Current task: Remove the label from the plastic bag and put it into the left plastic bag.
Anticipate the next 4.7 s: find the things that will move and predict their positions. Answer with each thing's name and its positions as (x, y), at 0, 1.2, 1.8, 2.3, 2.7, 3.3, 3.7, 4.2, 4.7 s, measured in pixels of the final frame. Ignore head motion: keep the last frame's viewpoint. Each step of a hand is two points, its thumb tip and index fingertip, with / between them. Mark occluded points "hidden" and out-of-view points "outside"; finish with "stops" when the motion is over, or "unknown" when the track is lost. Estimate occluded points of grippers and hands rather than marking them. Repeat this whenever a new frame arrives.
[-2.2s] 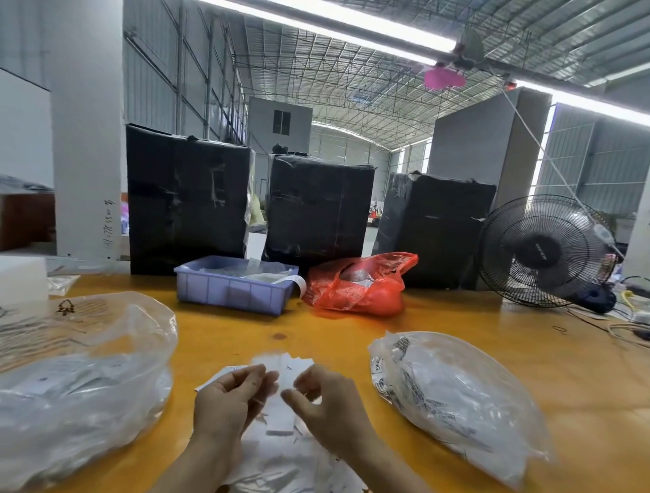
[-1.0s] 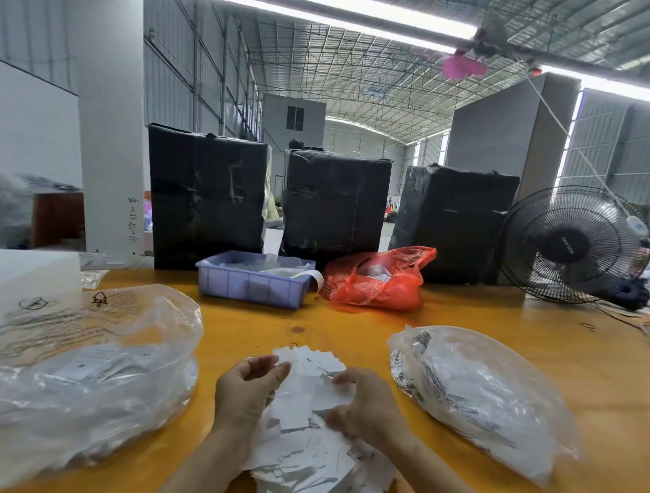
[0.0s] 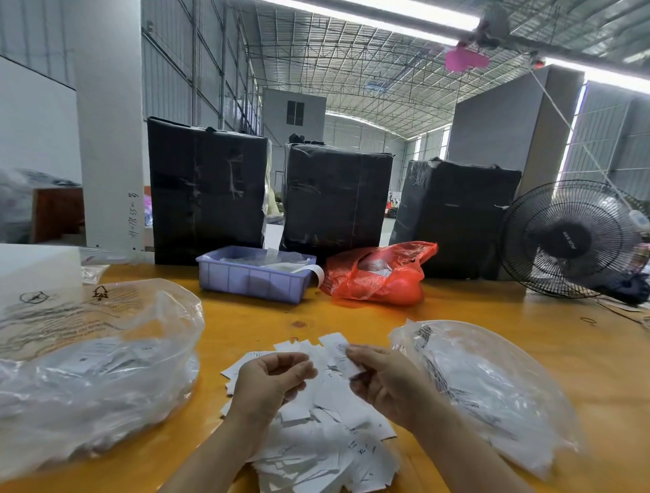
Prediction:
white printed label: (341, 355) (346, 331) (322, 348) (335, 359) (345, 333) (342, 336) (310, 377) (334, 370) (346, 337)
small clear plastic sleeve: (311, 367) (320, 368) (298, 364) (317, 381) (321, 372) (312, 362) (294, 362) (325, 394) (314, 365)
left hand: (311, 366)/(308, 361) (317, 363)/(320, 366) (299, 355)/(281, 346) (323, 374)/(328, 368) (321, 374)/(306, 364) (307, 358)/(303, 355) (297, 350)/(277, 346) (343, 408)/(338, 381) (317, 367)/(304, 359)
right hand: (341, 354)/(340, 354) (338, 342)/(338, 331) (317, 358)/(312, 356) (333, 367)/(325, 361) (337, 346)/(338, 337) (331, 341)/(331, 338) (306, 379)/(302, 378) (334, 381)/(332, 377) (334, 344)/(337, 339)

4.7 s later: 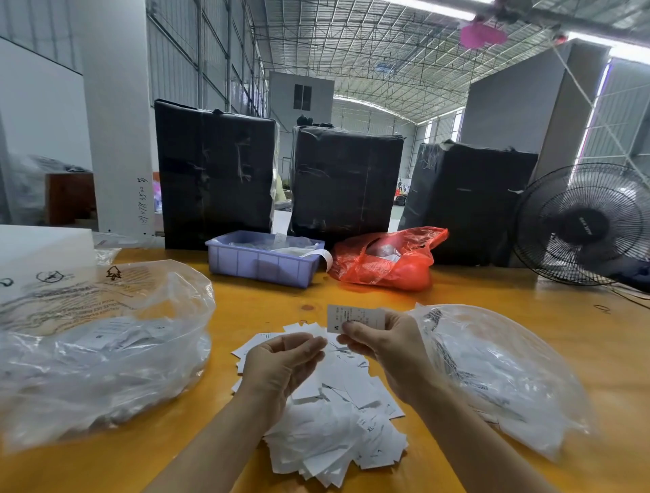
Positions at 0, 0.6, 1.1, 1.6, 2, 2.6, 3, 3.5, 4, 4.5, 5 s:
white printed label: (355, 319) (349, 324) (337, 342) (336, 353) (335, 343) (334, 355) (333, 364) (232, 288) hidden hidden hidden
small clear plastic sleeve: (324, 346) (316, 340) (315, 342) (316, 346) (324, 345) (329, 356) (333, 364) (232, 288) hidden hidden hidden
left hand: (327, 347)/(313, 339) (317, 336)/(298, 329) (312, 335)/(296, 329) (314, 335)/(295, 323) (329, 349)/(311, 334) (318, 340)/(299, 339) (326, 359)/(320, 355) (225, 286)/(223, 288) (111, 319)/(98, 320) (259, 319)/(267, 309) (344, 315)/(345, 332)
right hand: (343, 326)/(346, 321) (339, 326)/(339, 322) (325, 351)/(327, 346) (326, 373)/(330, 340) (330, 356)/(337, 325) (298, 365)/(290, 361) (339, 342)/(341, 335) (470, 313)/(460, 317) (486, 360)/(489, 368) (479, 339)/(493, 357) (387, 305)/(394, 307)

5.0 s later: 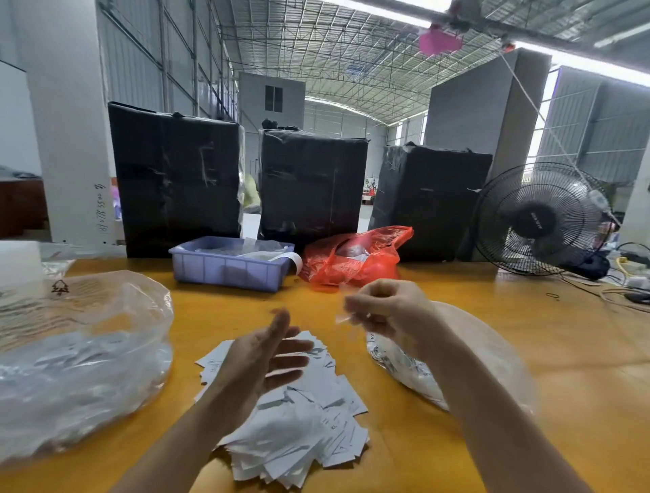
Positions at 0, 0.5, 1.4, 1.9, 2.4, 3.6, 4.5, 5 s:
white printed label: hidden hidden hidden hidden (328, 375) (313, 354) (318, 376) (320, 357)
small clear plastic sleeve: (348, 306) (293, 354) (265, 359) (269, 358) (268, 352) (291, 367) (294, 373) (297, 371)
left hand: (297, 318)/(306, 334) (289, 355)/(289, 358) (270, 355)/(251, 342) (273, 358)/(259, 342) (272, 346)/(265, 345) (296, 367)/(285, 348) (298, 371)/(293, 357) (301, 371)/(290, 352)
right hand: (342, 305)/(350, 307) (293, 348)/(295, 350) (316, 393)/(340, 391) (327, 374)/(323, 361) (346, 370)/(352, 383) (312, 339)/(304, 336) (310, 359)/(304, 359) (319, 341)/(311, 341)

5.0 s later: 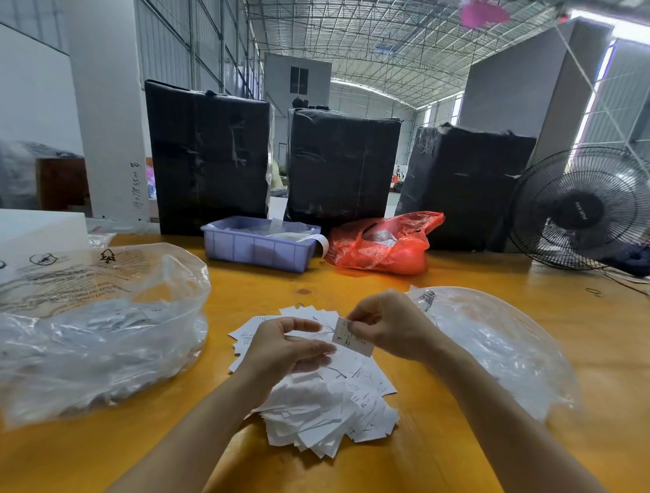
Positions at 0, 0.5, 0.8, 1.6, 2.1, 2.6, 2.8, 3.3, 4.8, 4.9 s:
white printed label: (352, 336) (348, 352) (349, 365) (304, 352) (328, 335) hidden hidden hidden hidden hidden
small clear plastic sleeve: (329, 348) (327, 349) (331, 356) (304, 350) (328, 335) hidden hidden hidden hidden hidden
small clear plastic sleeve: hidden hidden hidden hidden hidden hidden hidden (430, 298) (306, 326) (309, 329)
left hand: (334, 348)/(322, 329) (331, 350)/(324, 332) (334, 352)/(328, 333) (314, 314)/(315, 320) (326, 338)/(320, 342) (88, 302)/(74, 312) (117, 316)/(93, 311) (246, 261)/(226, 239) (311, 320)/(305, 325) (313, 322)/(307, 326)
right hand: (352, 320)/(343, 320) (341, 339)/(337, 336) (339, 357)/(337, 335) (306, 328)/(307, 329) (341, 319)/(342, 316) (461, 354)/(492, 351) (467, 344)/(476, 350) (425, 302)/(440, 307) (355, 326)/(360, 342) (356, 312)/(352, 322)

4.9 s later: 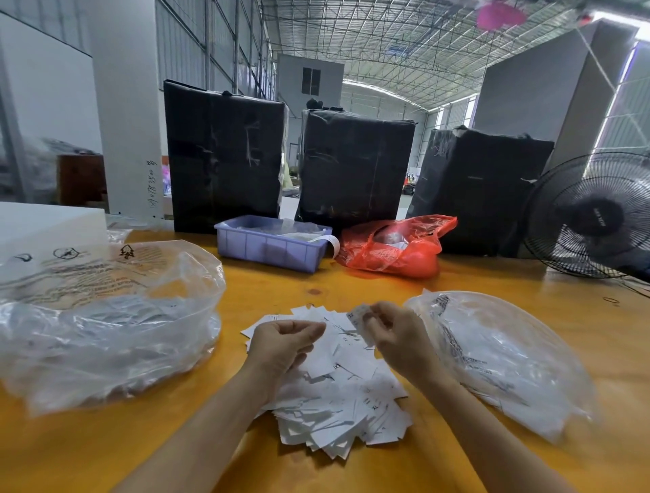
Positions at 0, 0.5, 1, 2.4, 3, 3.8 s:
white printed label: (362, 322) (354, 321) (352, 336) (351, 306) (347, 313) (342, 334)
small clear plastic sleeve: (322, 329) (328, 333) (330, 336) (335, 330) (326, 326) (337, 335)
left hand: (326, 323)/(320, 327) (332, 327)/(329, 329) (334, 330)/(333, 335) (337, 322)/(341, 329) (328, 320)/(334, 324) (329, 329)/(331, 331)
right hand: (368, 315)/(364, 324) (349, 315)/(343, 309) (344, 330)/(337, 322) (363, 294)/(363, 294) (358, 303)/(360, 304) (353, 331)/(357, 326)

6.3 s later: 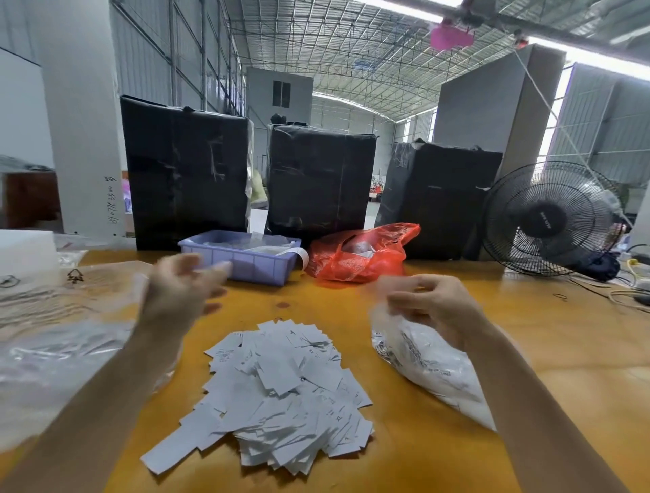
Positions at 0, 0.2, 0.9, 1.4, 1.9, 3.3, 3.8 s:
small clear plastic sleeve: (387, 293) (315, 339) (286, 370) (275, 351) (275, 352) (288, 351) (289, 352)
white printed label: hidden hidden hidden hidden hidden (323, 329) (314, 343)
left hand: (227, 259)/(202, 252) (318, 329)/(309, 300) (284, 366)/(283, 358) (282, 350)/(266, 338) (278, 356)/(275, 338) (293, 354)/(279, 337) (292, 354)/(278, 337)
right hand: (383, 302)/(387, 293) (313, 344)/(325, 346) (373, 306)/(381, 314) (442, 306)/(452, 314) (310, 376)/(323, 363) (312, 332)/(312, 327) (303, 347)/(303, 338)

